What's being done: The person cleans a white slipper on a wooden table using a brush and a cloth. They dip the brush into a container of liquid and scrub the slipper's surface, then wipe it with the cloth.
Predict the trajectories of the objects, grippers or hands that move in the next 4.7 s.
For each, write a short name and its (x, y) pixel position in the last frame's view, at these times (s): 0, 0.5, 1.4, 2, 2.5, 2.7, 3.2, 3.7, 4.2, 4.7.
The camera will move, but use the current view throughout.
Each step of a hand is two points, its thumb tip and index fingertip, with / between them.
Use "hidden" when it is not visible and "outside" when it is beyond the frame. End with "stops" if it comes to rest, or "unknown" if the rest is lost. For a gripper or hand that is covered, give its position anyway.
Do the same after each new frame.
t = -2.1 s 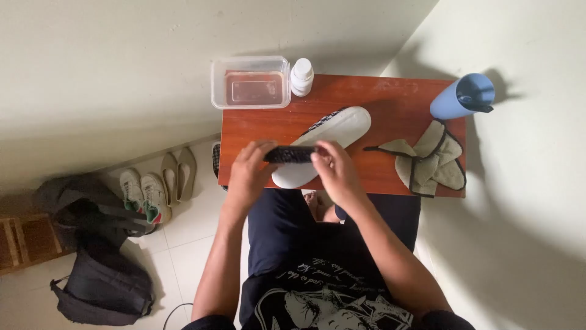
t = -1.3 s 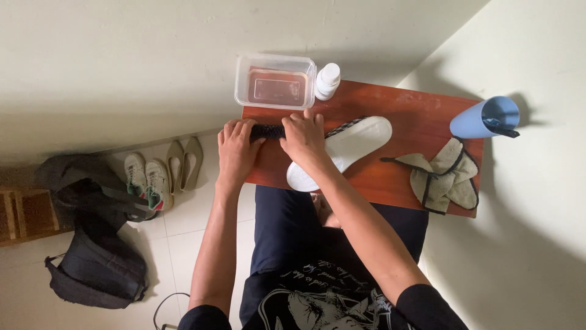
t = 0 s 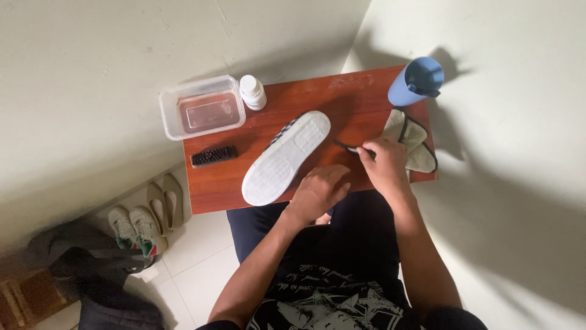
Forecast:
beige cloth with black trim: (406, 147) (400, 150) (386, 149) (366, 148) (368, 148) (367, 146) (369, 146) (365, 149) stops
left hand: (350, 187)/(347, 172) (343, 172)/(348, 153) (294, 184)/(273, 148) stops
right hand: (357, 148)/(363, 147) (346, 158)/(350, 149) (324, 118)/(321, 113) (302, 145)/(296, 145) (316, 159)/(310, 160) (334, 138)/(331, 133) (317, 141)/(313, 137) (313, 165)/(307, 164) (327, 127)/(328, 124) (298, 134)/(295, 132)

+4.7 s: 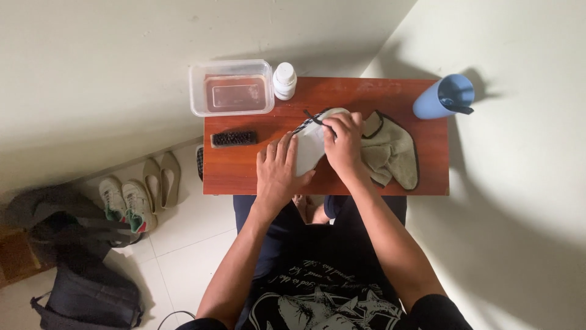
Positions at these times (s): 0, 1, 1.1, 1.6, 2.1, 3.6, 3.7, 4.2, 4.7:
beige cloth with black trim: (388, 151) (392, 151) (393, 151) (390, 150) (385, 151) (410, 148) stops
left hand: (311, 173)/(295, 136) (311, 174)/(296, 137) (311, 174)/(296, 137) (312, 174)/(296, 137) (313, 170)/(303, 142) (383, 183)/(390, 158) (383, 182)/(383, 156) (312, 175)/(307, 157) (236, 158)/(224, 135)
right hand: (323, 126)/(321, 124) (351, 139)/(354, 138) (356, 128)/(358, 129) (329, 151)/(328, 149) (396, 155)/(413, 145) (387, 159)/(411, 139) (384, 156)/(407, 136) (317, 149)/(324, 131) (253, 157)/(250, 132)

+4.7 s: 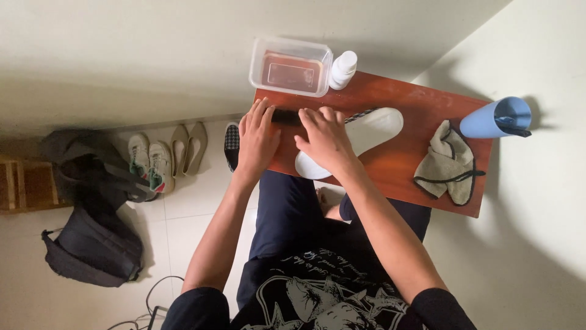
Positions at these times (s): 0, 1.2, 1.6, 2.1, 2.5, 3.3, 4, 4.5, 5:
black-bristled shoe brush: (286, 116) (301, 50) (299, 71) (300, 73) (300, 73) (299, 66) (320, 65) (318, 72) (318, 71)
left hand: (277, 133)/(273, 108) (285, 90)/(288, 79) (280, 95)/(285, 88) (273, 88)/(271, 90) (270, 86)/(268, 84) (271, 86)/(272, 82) (275, 86)/(273, 80) stops
right hand: (296, 136)/(299, 112) (308, 63)/(308, 35) (304, 74)/(303, 63) (307, 79)/(303, 66) (307, 79)/(306, 70) (310, 75)/(308, 63) (317, 82)/(327, 75) (313, 88)/(323, 72) (306, 84)/(322, 72)

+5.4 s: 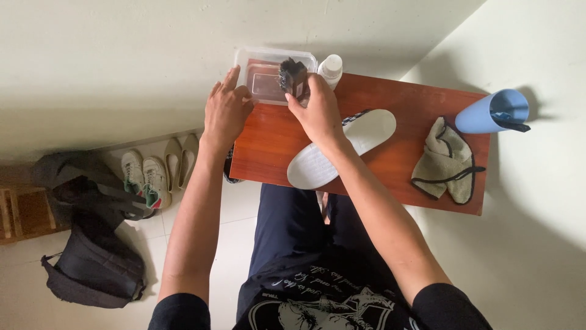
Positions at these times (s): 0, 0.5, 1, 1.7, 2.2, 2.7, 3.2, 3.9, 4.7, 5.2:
black-bristled shoe brush: (295, 80) (299, 81) (303, 82) (355, 91) (340, 146) (354, 139) (341, 143) (346, 150) (356, 150) (353, 140)
left hand: (255, 102)/(250, 97) (253, 102)/(250, 97) (253, 103)/(248, 99) (276, 116)/(268, 99) (337, 168)/(325, 135) (342, 169)/(325, 135) (337, 167)/(323, 134) (340, 167)/(325, 133) (331, 154)/(327, 132) (329, 151)/(325, 134)
right hand: (286, 95)/(300, 82) (291, 97)/(306, 86) (291, 98)/(308, 91) (347, 103)/(360, 86) (336, 153)/(344, 133) (346, 147)/(365, 130) (333, 151)/(348, 131) (338, 160)/(352, 139) (349, 158)/(363, 140) (344, 149)/(360, 132)

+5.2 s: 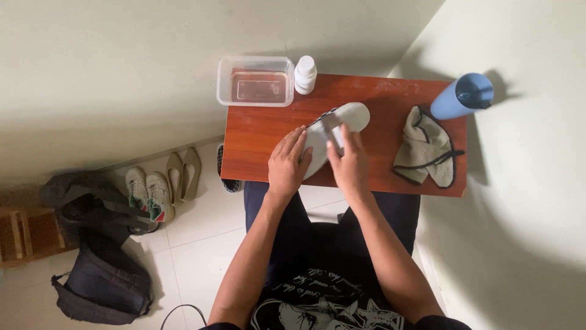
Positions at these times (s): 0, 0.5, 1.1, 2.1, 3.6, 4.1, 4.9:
black-bristled shoe brush: (335, 133) (330, 132) (328, 132) (339, 138) (329, 155) (337, 135) (324, 138)
left hand: (311, 147)/(306, 130) (310, 147)/(304, 131) (309, 148)/(304, 132) (309, 149)/(304, 134) (317, 159)/(306, 133) stops
right hand: (327, 143)/(342, 124) (322, 140)/(335, 121) (321, 141)/(335, 123) (332, 147)/(347, 129) (320, 165)/(332, 145) (330, 144)/(344, 126) (318, 148)/(328, 128)

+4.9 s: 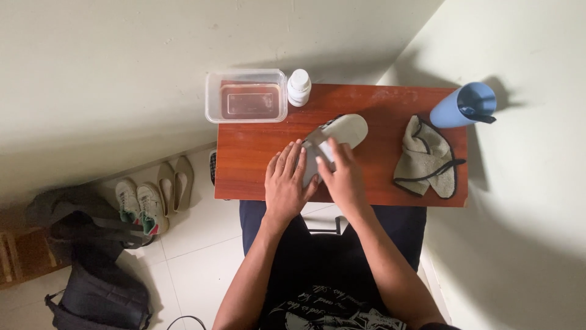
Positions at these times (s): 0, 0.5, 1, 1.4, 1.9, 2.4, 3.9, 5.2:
black-bristled shoe brush: (323, 149) (332, 146) (338, 151) (333, 161) (332, 161) (336, 140) (331, 160) (328, 166)
right hand: (317, 159)/(328, 138) (328, 153)/(337, 135) (329, 162)/(344, 142) (325, 172)/(338, 150) (326, 172)/(337, 150) (330, 153)/(345, 132) (326, 171)/(337, 149) (323, 178)/(334, 155)

